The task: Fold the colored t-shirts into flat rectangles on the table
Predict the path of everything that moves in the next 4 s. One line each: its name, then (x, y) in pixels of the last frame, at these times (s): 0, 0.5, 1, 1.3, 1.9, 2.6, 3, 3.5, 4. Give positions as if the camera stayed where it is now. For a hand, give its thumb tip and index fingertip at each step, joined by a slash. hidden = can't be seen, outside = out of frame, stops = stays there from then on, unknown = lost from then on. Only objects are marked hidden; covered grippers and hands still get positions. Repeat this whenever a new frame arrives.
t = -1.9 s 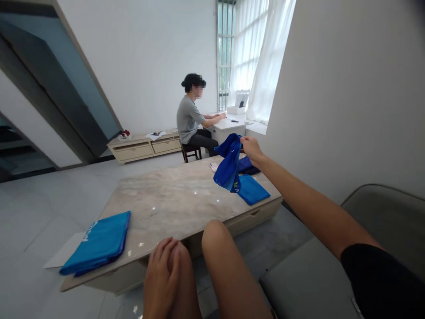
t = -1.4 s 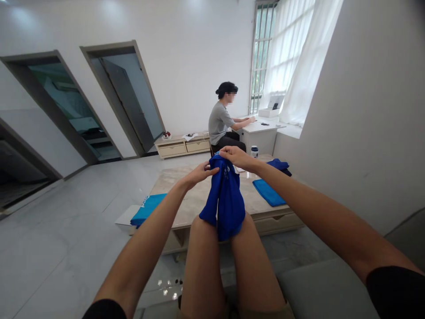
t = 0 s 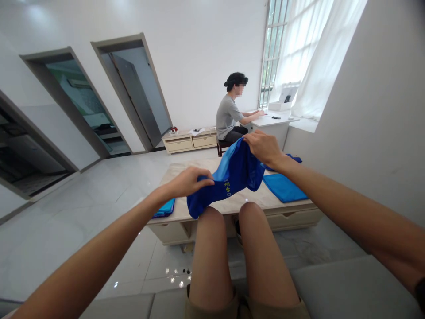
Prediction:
blue marathon t-shirt: (229, 177) (240, 172) (227, 165) (220, 166) (220, 171) (221, 178) (218, 177) (223, 199) (220, 198)
left hand: (214, 179)/(211, 181) (223, 203)/(222, 201) (230, 144)/(231, 143) (223, 141)/(221, 142) (198, 145)/(191, 140) (169, 158)/(170, 157) (158, 161)/(161, 159) (161, 204)/(163, 203) (188, 182)/(189, 181)
right hand: (245, 139)/(242, 142) (243, 122)/(235, 123) (224, 122)/(219, 127) (239, 157)/(227, 159) (252, 122)/(249, 128) (270, 136)/(267, 137) (275, 129)/(272, 132) (285, 180)/(283, 181) (247, 171)/(246, 170)

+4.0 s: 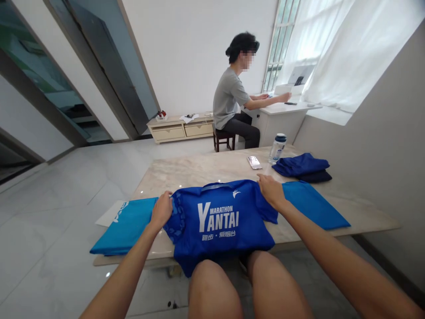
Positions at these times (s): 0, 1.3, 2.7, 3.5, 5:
blue marathon t-shirt: (219, 223) (225, 212) (223, 214) (224, 214) (225, 217)
left hand: (172, 197)/(173, 194) (185, 180)/(182, 176) (170, 203)/(165, 210) (195, 186)/(193, 183) (196, 195)/(196, 192)
right hand: (258, 180)/(256, 177) (232, 175)/(233, 169) unknown

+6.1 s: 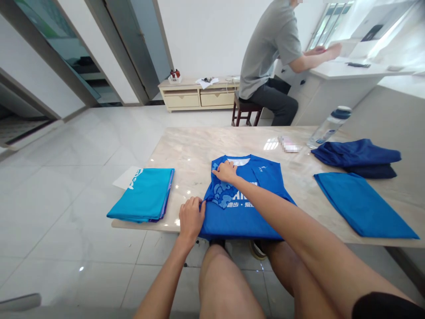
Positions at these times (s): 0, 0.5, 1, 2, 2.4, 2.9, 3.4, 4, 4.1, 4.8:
blue marathon t-shirt: (242, 199) (242, 201) (242, 199) (246, 200) (244, 203) (243, 198) (239, 163) (242, 181) stops
left hand: (203, 201)/(203, 205) (202, 202)/(203, 208) (201, 202)/(201, 207) (217, 171)/(215, 170) (213, 162)/(208, 158) (212, 162)/(206, 160) (209, 118)/(203, 129) (203, 184)/(208, 183) (204, 184)/(208, 184) (205, 193)/(207, 195)
right hand: (214, 170)/(219, 170) (208, 169)/(214, 168) (208, 168)/(216, 171) (266, 167)/(265, 165) (267, 164)/(269, 157) (268, 161)/(270, 158) (272, 116)/(273, 115) (279, 190)/(271, 186) (278, 191)/(269, 188) (283, 200)/(276, 200)

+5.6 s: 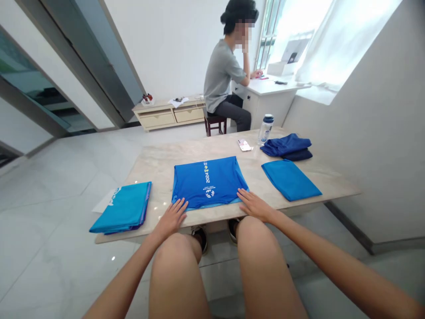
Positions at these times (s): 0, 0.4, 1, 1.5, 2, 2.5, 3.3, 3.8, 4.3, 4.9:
blue marathon t-shirt: (208, 183) (210, 189) (213, 193) (210, 194) (209, 193) (202, 197) (196, 198) stops
left hand: (186, 215)/(189, 204) (181, 211)/(182, 203) (179, 208)/(181, 204) (250, 204)/(243, 203) (247, 204)/(247, 203) (226, 199)/(224, 196) (183, 204)/(182, 202) (175, 209)/(176, 205) (177, 212)/(178, 212) (169, 209)/(170, 214)
right hand: (240, 207)/(235, 196) (251, 199)/(249, 196) (256, 196)/(255, 198) (250, 170)/(250, 171) (235, 173)/(240, 177) (226, 165)/(229, 163) (195, 168)/(196, 165) (188, 169)/(190, 168) (186, 175)/(186, 173) (208, 171)/(209, 172)

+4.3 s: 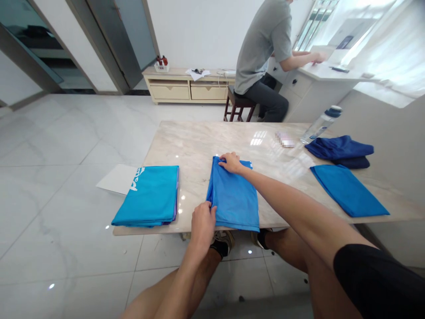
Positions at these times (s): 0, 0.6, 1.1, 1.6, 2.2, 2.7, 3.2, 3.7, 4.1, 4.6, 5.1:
blue marathon t-shirt: (234, 195) (229, 193) (229, 195) (223, 193) (212, 198) (214, 197) (217, 193) (212, 195) (207, 193) (213, 199) (216, 204)
left hand: (213, 207)/(213, 207) (204, 203)/(203, 208) (206, 205)/(203, 208) (197, 206)/(196, 212) (181, 206)/(180, 211) (211, 204)/(203, 189) (207, 208)/(199, 196) (196, 222)/(191, 223) (188, 218)/(187, 224) (213, 199)/(214, 187) (206, 177)/(201, 168)
right hand: (218, 163)/(218, 160) (245, 163)/(245, 163) (218, 158)/(220, 158) (209, 154)/(209, 156) (233, 172)/(227, 165) (218, 184)/(211, 174) (219, 163)/(214, 157) (190, 179)/(191, 167) (207, 208)/(203, 189) (217, 219)/(210, 205) (214, 180)/(216, 168)

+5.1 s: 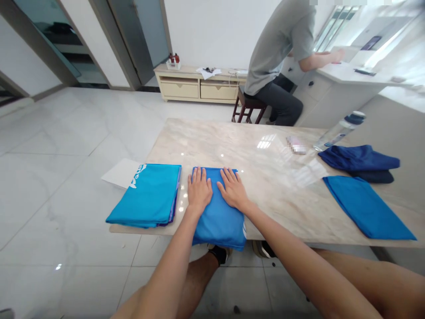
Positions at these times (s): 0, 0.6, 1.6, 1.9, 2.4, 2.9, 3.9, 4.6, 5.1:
blue marathon t-shirt: (218, 207) (222, 193) (221, 185) (220, 186) (221, 188) (221, 187) (225, 193) (223, 187) (223, 186)
left hand: (209, 179)/(204, 168) (214, 163)/(208, 154) (212, 201)/(210, 186) (204, 204)/(199, 192) (186, 217)/(201, 207) (197, 214)/(200, 213) (213, 181)/(207, 180) (204, 188)/(202, 188) (206, 187)/(201, 176)
right hand: (217, 182)/(220, 170) (227, 161)/(228, 152) (228, 207)/(227, 191) (232, 208)/(229, 194) (253, 218)/(243, 217) (247, 212)/(242, 210) (237, 184)/(239, 184) (240, 186)/(243, 187) (239, 177)/(239, 170)

